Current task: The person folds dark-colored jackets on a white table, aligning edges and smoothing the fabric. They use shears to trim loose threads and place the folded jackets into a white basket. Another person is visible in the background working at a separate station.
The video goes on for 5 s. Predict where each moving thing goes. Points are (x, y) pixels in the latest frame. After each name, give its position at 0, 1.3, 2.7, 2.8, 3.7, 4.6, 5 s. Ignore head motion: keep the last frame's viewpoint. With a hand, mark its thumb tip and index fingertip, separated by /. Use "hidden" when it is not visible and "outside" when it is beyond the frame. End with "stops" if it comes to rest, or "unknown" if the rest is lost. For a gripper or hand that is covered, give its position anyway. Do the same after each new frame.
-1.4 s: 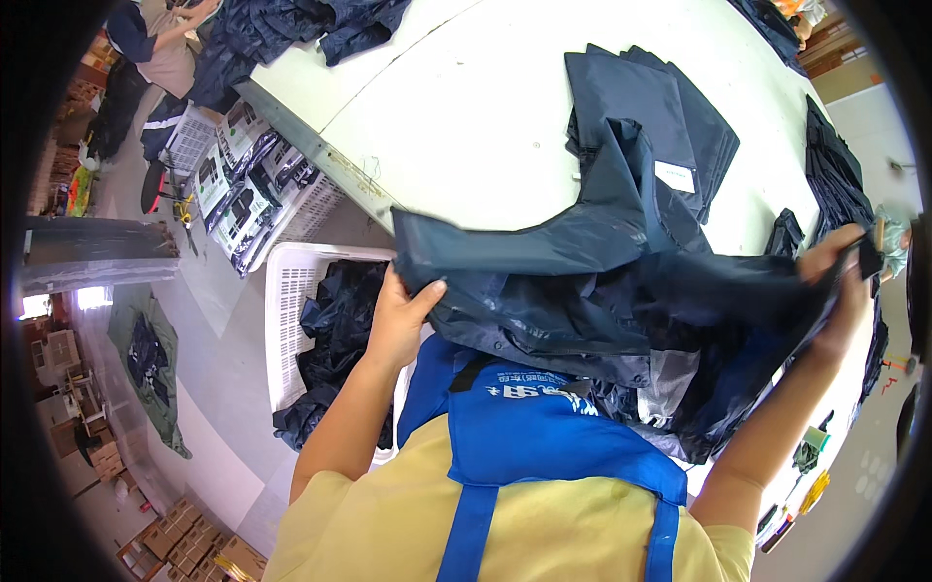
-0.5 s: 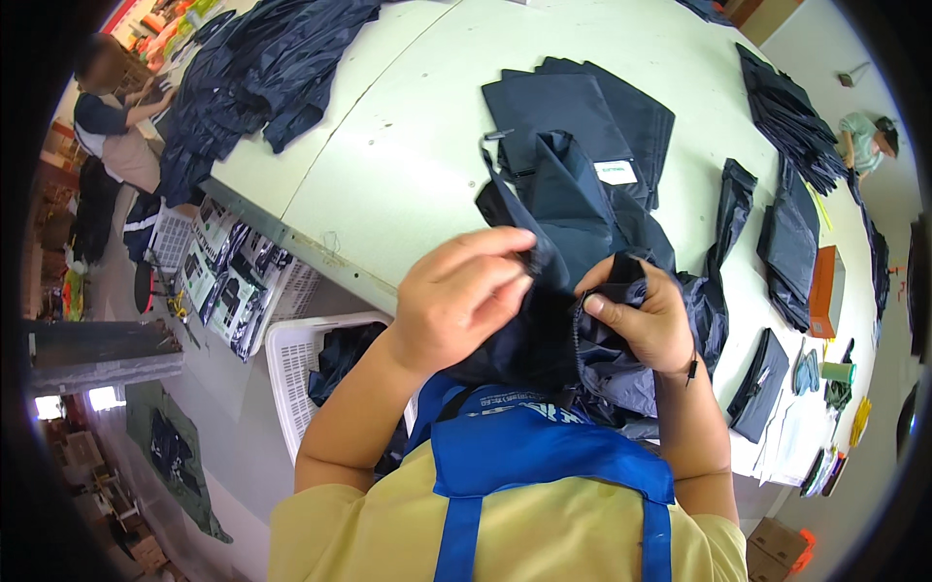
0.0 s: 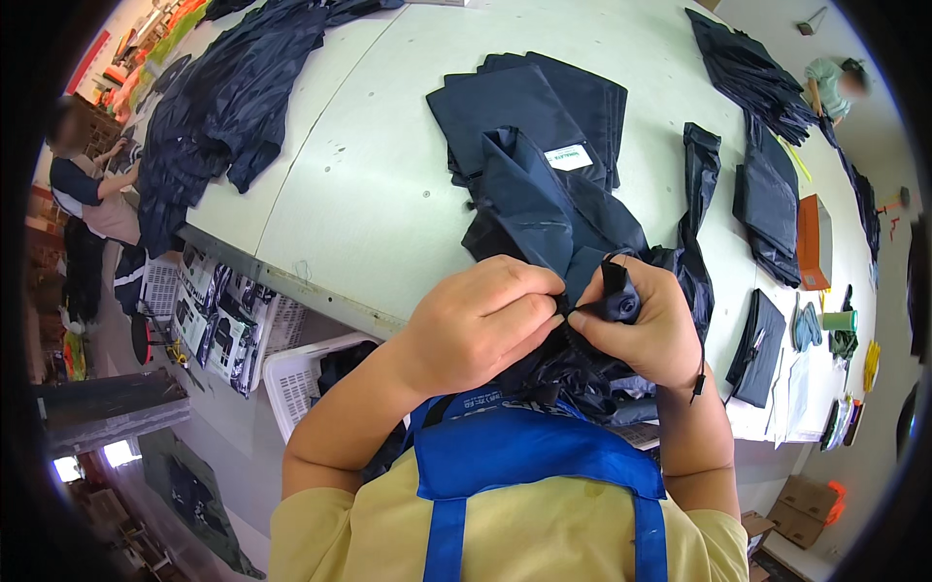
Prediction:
dark navy zip jacket: (575, 262) (625, 298) (549, 240) (550, 233) (552, 232) (550, 260) (556, 264)
left hand: (543, 315)/(547, 310) (597, 350)/(608, 333) (393, 111)/(405, 126) (408, 122)/(424, 129) (255, 85)/(290, 94) (558, 288)/(557, 278) (554, 279)/(553, 273)
right hand: (575, 323)/(588, 307) (648, 284)/(671, 278) (646, 346)/(639, 337) (607, 293)/(604, 278) (705, 300)/(703, 313) (633, 309)/(639, 304) (638, 307)/(643, 297)

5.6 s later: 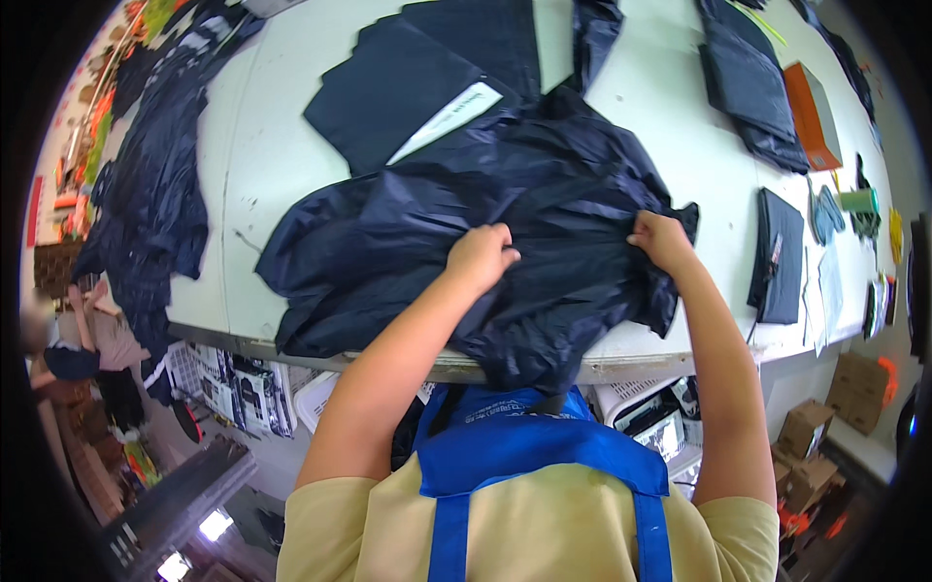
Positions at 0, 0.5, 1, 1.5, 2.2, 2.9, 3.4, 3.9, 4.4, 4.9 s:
dark navy zip jacket: (502, 240) (507, 270) (492, 258) (490, 255) (498, 264) (450, 272) (433, 274) (430, 276) (451, 260) (482, 254)
left hand: (516, 255)/(503, 245) (334, 334)/(332, 328) (336, 305)/(339, 286) (331, 320)/(337, 306) (330, 336)/(322, 329) (320, 355)/(309, 327) (348, 397)/(326, 356) (321, 393)/(308, 350) (341, 368)/(358, 340) (437, 368)/(425, 310)
right hand: (633, 242)/(644, 235) (504, 289)/(497, 269) (458, 280)/(467, 271) (462, 284)/(472, 275) (604, 133)/(603, 135) (584, 101)/(591, 88) (374, 379)/(356, 372) (376, 387)/(375, 387) (396, 373)/(393, 372) (748, 204)/(765, 214)

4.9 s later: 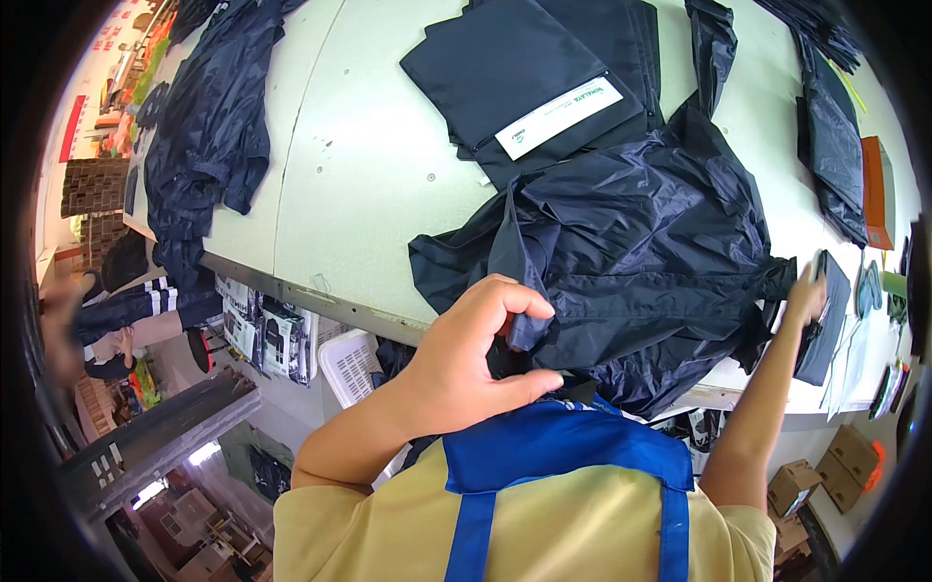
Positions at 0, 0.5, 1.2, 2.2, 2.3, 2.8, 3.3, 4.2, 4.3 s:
dark navy zip jacket: (619, 269) (640, 280) (674, 289) (635, 285) (638, 289) (634, 283) (609, 262) (595, 331) (598, 333)
small metal thread shears on a cord: (819, 320) (819, 320) (824, 313) (567, 420) (571, 415) (825, 289) (825, 327) stops
left hand: (543, 373)/(550, 314) (532, 366)/(548, 325) (527, 371)/(542, 333) (549, 405)/(556, 357) (555, 398)/(561, 356) (424, 395)/(415, 352) (493, 190)/(475, 176) (437, 353)/(443, 337) (434, 346)/(440, 329)
right hand: (810, 262)/(821, 275) (782, 292)/(790, 288) (815, 314)/(823, 312) (587, 398)/(578, 358) (587, 396)/(580, 358) (818, 292)/(822, 289) (747, 165)/(753, 162) (801, 329)/(788, 316) (821, 334)/(805, 314)

